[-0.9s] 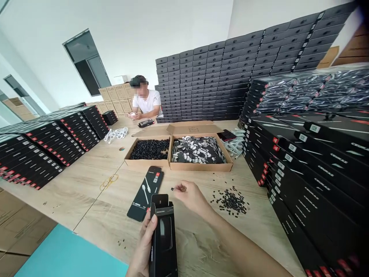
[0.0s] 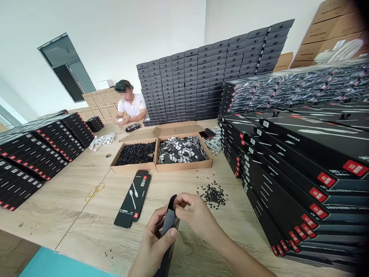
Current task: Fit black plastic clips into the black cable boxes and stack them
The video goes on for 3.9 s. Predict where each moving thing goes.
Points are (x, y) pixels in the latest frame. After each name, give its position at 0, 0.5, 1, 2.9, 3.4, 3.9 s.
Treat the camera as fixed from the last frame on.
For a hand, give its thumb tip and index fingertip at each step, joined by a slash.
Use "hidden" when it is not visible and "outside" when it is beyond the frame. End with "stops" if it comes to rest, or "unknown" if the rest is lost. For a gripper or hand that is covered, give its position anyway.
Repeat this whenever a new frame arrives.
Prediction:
black cable box: (167, 240) (172, 236) (174, 239) outside outside outside
black cable box: (133, 198) (133, 198) (133, 198) hidden hidden (195, 223)
left hand: (176, 227)/(173, 207) (181, 230)/(178, 209) (181, 238)/(175, 213) unknown
right hand: (175, 209)/(173, 211) (181, 209)/(180, 211) (180, 210)/(178, 216) outside (234, 228)/(225, 214) (193, 196)/(196, 187)

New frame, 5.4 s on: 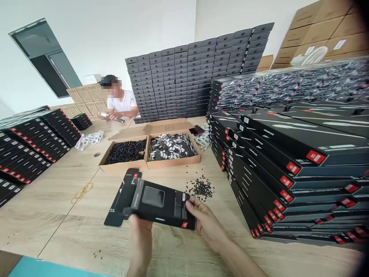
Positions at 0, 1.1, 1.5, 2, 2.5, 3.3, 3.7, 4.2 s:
black cable box: (161, 204) (186, 238) (186, 242) (187, 241) (187, 246) (162, 233) (165, 238) (164, 238)
left hand: (126, 209)/(141, 197) (173, 212)/(174, 211) (172, 212)/(170, 207) (172, 212)/(167, 207) (168, 211)/(167, 207) (156, 218)/(175, 224) (163, 217)/(174, 217) (163, 216)/(171, 211)
right hand: (186, 199)/(183, 200) (185, 202)/(180, 194) (171, 195)/(170, 206) (175, 204)/(170, 201) (177, 220)/(170, 207) (172, 209)/(171, 195) (174, 214)/(168, 199) (174, 212)/(167, 201)

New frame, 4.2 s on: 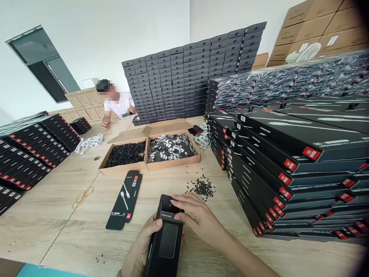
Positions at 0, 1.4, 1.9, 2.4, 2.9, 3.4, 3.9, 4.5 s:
black cable box: (166, 240) (140, 194) (142, 194) (146, 207) (153, 223) (168, 228) (173, 226) (177, 225)
handful of black plastic clips: hidden (134, 156) (157, 174) (165, 187) (173, 202) stops
left hand: (164, 218)/(172, 213) (134, 188)/(140, 186) (138, 187)/(140, 181) (140, 195)/(146, 194) (146, 211)/(151, 198) (173, 228)/(170, 203) (179, 231)/(176, 204) (188, 233)/(178, 209)
right hand: (175, 213)/(168, 203) (130, 158)/(133, 157) (148, 165)/(150, 171) (168, 192)/(166, 192) (172, 192)/(167, 191) (177, 203)/(174, 203) (181, 202)/(180, 206) (180, 200)/(179, 210)

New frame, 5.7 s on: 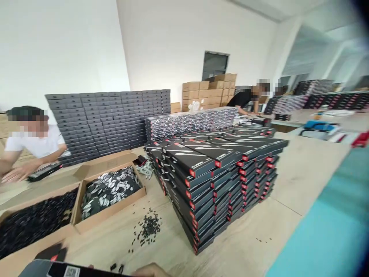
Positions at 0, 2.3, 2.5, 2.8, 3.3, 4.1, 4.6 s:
black cable box: hidden (134, 267) (131, 262) (127, 253) (125, 269) outside outside
right hand: outside/(135, 268) (106, 243)/(124, 238) (100, 245)/(120, 245) (101, 232)/(113, 207) (113, 272)/(114, 270) (131, 241)/(127, 252) (121, 240)/(119, 238)

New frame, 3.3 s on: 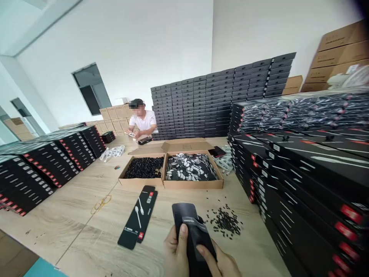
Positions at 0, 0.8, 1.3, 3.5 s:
black cable box: (194, 241) (207, 274) (207, 275) (160, 265)
left hand: (183, 220)/(190, 221) (193, 240)/(192, 230) (201, 247)/(196, 231) (156, 226)/(163, 220)
right hand: (197, 237)/(192, 235) (215, 226)/(207, 231) (207, 218)/(203, 216) (192, 221)/(191, 228)

